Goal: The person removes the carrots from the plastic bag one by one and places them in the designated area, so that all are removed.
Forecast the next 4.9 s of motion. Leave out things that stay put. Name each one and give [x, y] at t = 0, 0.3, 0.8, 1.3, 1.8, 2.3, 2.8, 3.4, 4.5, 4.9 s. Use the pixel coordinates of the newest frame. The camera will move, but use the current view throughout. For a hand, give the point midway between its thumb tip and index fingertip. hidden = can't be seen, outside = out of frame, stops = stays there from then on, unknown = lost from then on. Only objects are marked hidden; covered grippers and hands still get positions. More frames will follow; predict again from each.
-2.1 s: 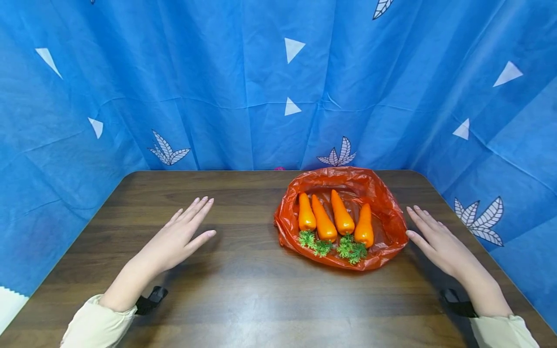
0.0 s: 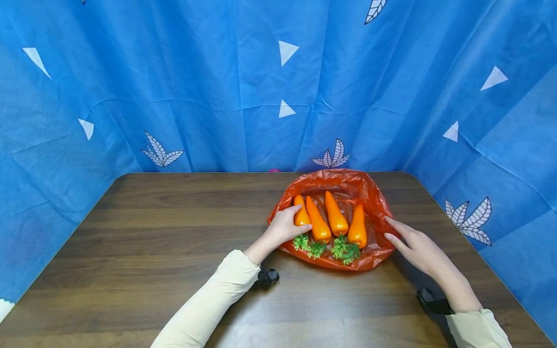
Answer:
orange carrot with green top: [301, 216] [303, 215] [303, 212] [302, 211] [299, 211] [293, 213] [277, 215] [229, 207] [224, 213] [224, 213]
left hand: [307, 216] [309, 217] [304, 215] [300, 213] [296, 213] [286, 218] [265, 221] [218, 212] [212, 219] [209, 217]

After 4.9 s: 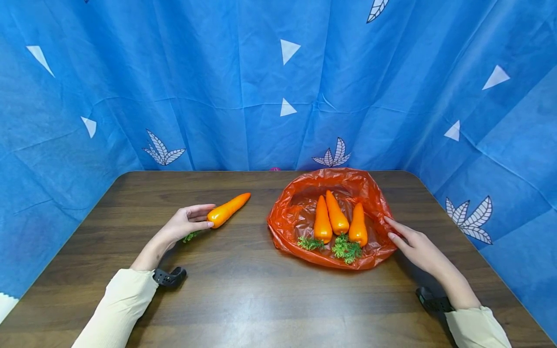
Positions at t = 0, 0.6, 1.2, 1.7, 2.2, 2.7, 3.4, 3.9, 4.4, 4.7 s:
orange carrot with green top: [322, 222] [322, 222] [322, 222] [322, 222] [322, 222] [322, 222] [322, 220] [324, 219] [320, 213] [318, 210]
left hand: [211, 216] [204, 214] [209, 201] [251, 201] [289, 208] [322, 215] [325, 219] [326, 220] [322, 214] [319, 212]

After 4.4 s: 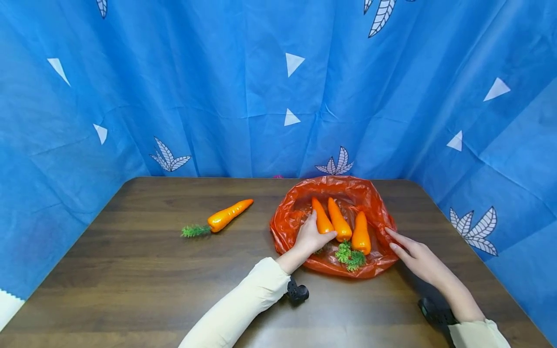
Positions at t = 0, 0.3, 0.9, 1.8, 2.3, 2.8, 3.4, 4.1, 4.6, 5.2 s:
orange carrot with green top: [323, 219] [321, 217] [320, 219] [317, 221] [317, 220] [311, 218] [301, 215] [260, 214] [241, 224] [238, 228]
left hand: [325, 221] [322, 219] [318, 224] [310, 229] [308, 230] [301, 227] [289, 227] [243, 227] [225, 236] [223, 237]

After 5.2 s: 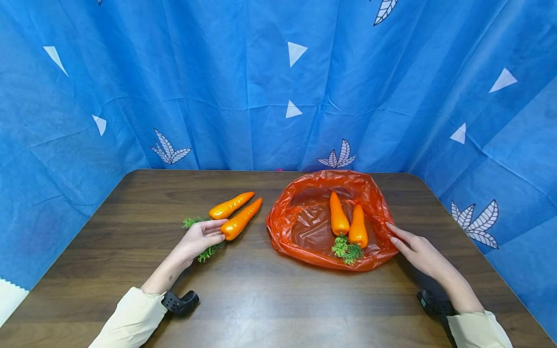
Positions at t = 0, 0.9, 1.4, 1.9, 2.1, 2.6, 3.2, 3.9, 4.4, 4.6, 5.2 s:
left hand: [224, 230] [221, 226] [219, 225] [214, 222] [214, 222] [213, 222] [209, 219] [228, 210] [290, 212] [310, 211] [336, 210]

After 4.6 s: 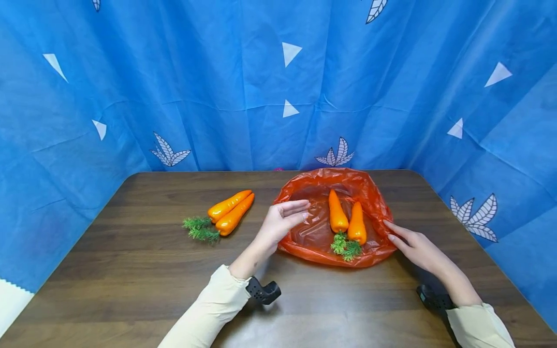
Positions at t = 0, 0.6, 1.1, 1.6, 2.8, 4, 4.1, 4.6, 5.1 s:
orange carrot with green top: [338, 214] [338, 214] [337, 212] [336, 213] [329, 218] [315, 220] [314, 220] [310, 217] [297, 212]
left hand: [308, 209] [334, 208] [344, 208] [345, 216] [328, 223] [312, 224] [311, 224] [305, 222] [291, 217]

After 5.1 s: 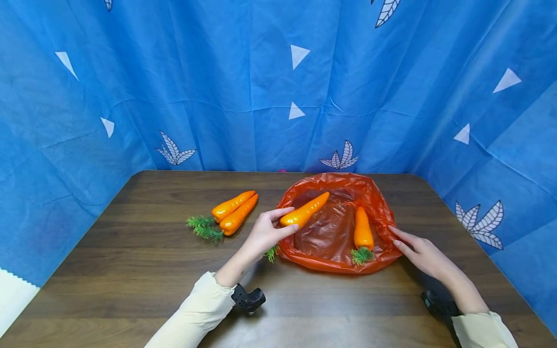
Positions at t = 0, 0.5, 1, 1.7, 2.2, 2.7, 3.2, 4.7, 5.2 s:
orange carrot with green top: [302, 214] [286, 206] [264, 202] [221, 185] [213, 190] [216, 194] [218, 198] stops
left hand: [296, 219] [279, 213] [257, 207] [211, 189] [203, 191] [206, 196] [208, 200] [209, 190] [264, 198]

